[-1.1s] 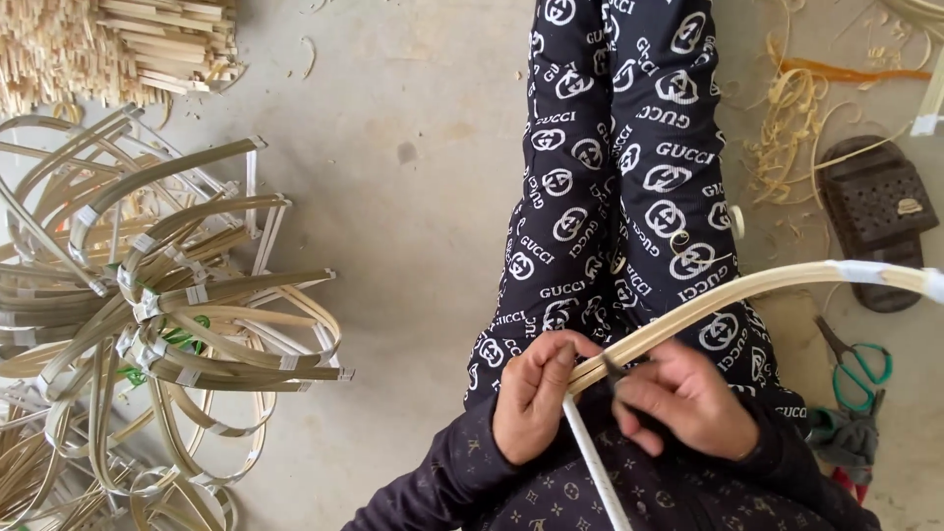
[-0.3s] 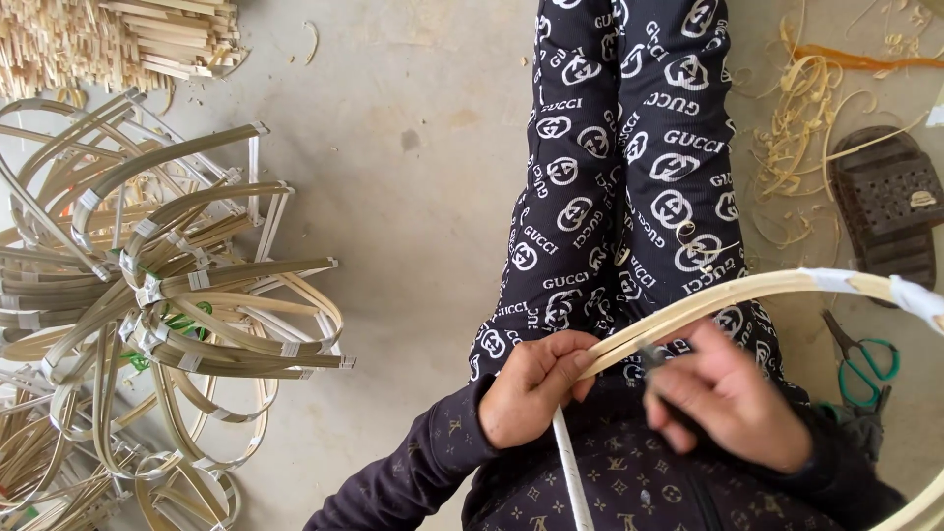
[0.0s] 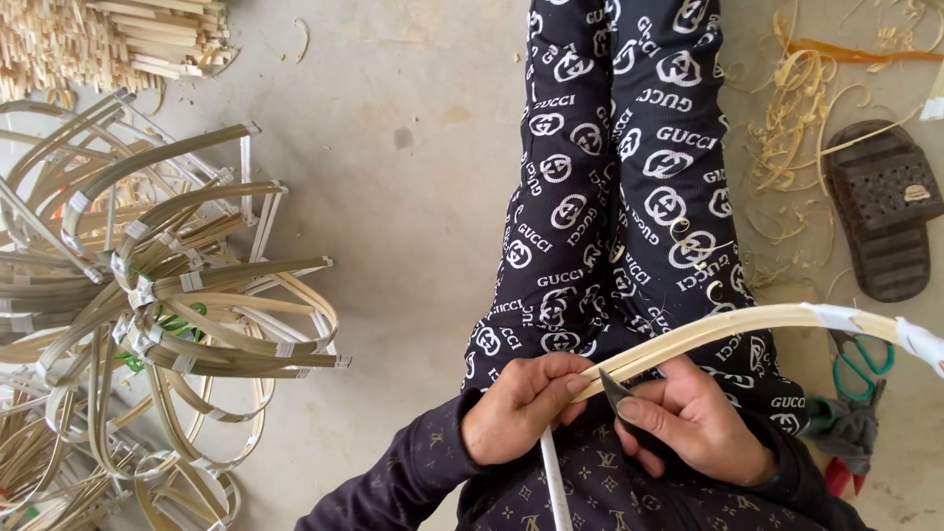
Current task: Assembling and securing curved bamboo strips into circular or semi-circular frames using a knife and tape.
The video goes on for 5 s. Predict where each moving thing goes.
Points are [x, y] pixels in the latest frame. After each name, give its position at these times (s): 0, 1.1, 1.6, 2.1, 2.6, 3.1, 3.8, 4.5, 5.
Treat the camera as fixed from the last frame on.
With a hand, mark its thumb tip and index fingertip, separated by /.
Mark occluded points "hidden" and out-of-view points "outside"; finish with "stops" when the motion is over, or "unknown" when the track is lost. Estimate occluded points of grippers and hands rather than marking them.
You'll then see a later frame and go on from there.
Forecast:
curved bamboo frame with white tape: [723, 323] [695, 332] [710, 320] [694, 292] [680, 294] [665, 309] [648, 340] [638, 379] [629, 385]
small dark knife: [618, 397] [677, 383] [632, 388] [635, 367] [622, 362] [607, 358] hidden hidden hidden
left hand: [578, 381]/[600, 386] [527, 417]/[547, 428] [536, 403]/[559, 409] [549, 398]/[579, 382] [568, 359]/[596, 339] [571, 358]/[599, 348] [552, 396]/[571, 400] [532, 435]/[552, 404] [529, 444]/[551, 422]
right hand: [632, 405]/[616, 360] [667, 394]/[640, 369] [646, 393]/[620, 359] [642, 372]/[615, 336] [615, 354]/[595, 330] [621, 367]/[614, 345] [613, 390]/[599, 384] [601, 416]/[625, 469] [600, 413]/[600, 437]

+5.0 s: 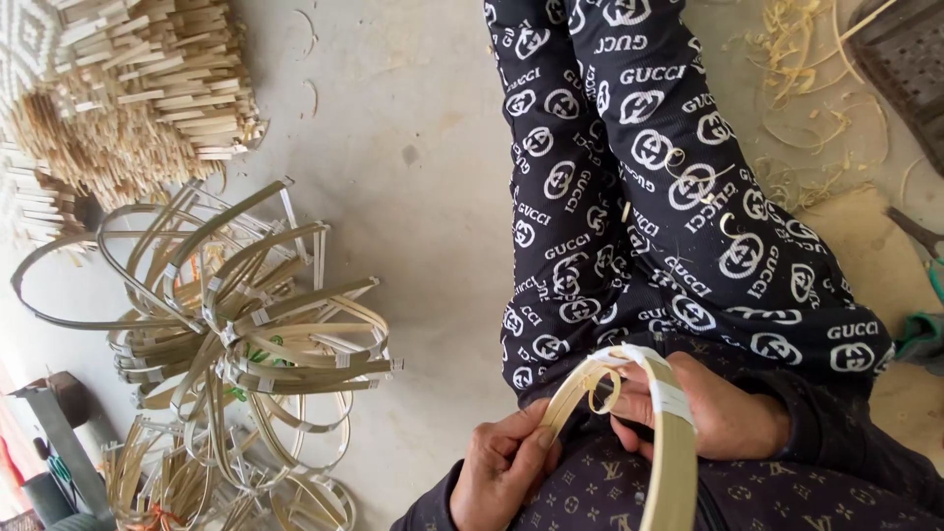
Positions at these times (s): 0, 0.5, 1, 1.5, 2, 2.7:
curved bamboo frame with white tape: [643, 360] [629, 330] [650, 331] [601, 319] [659, 170] [626, 151]
left hand: [549, 432]/[571, 408] [570, 356]/[605, 336] [586, 336]/[614, 307] [581, 323]/[609, 299] [641, 255]/[688, 229] [533, 224]/[502, 170]
right hand: [612, 393]/[620, 417] [639, 375]/[651, 289] [668, 348]/[643, 323] [639, 319]/[627, 259] [694, 140]/[686, 76] [734, 204]/[713, 158]

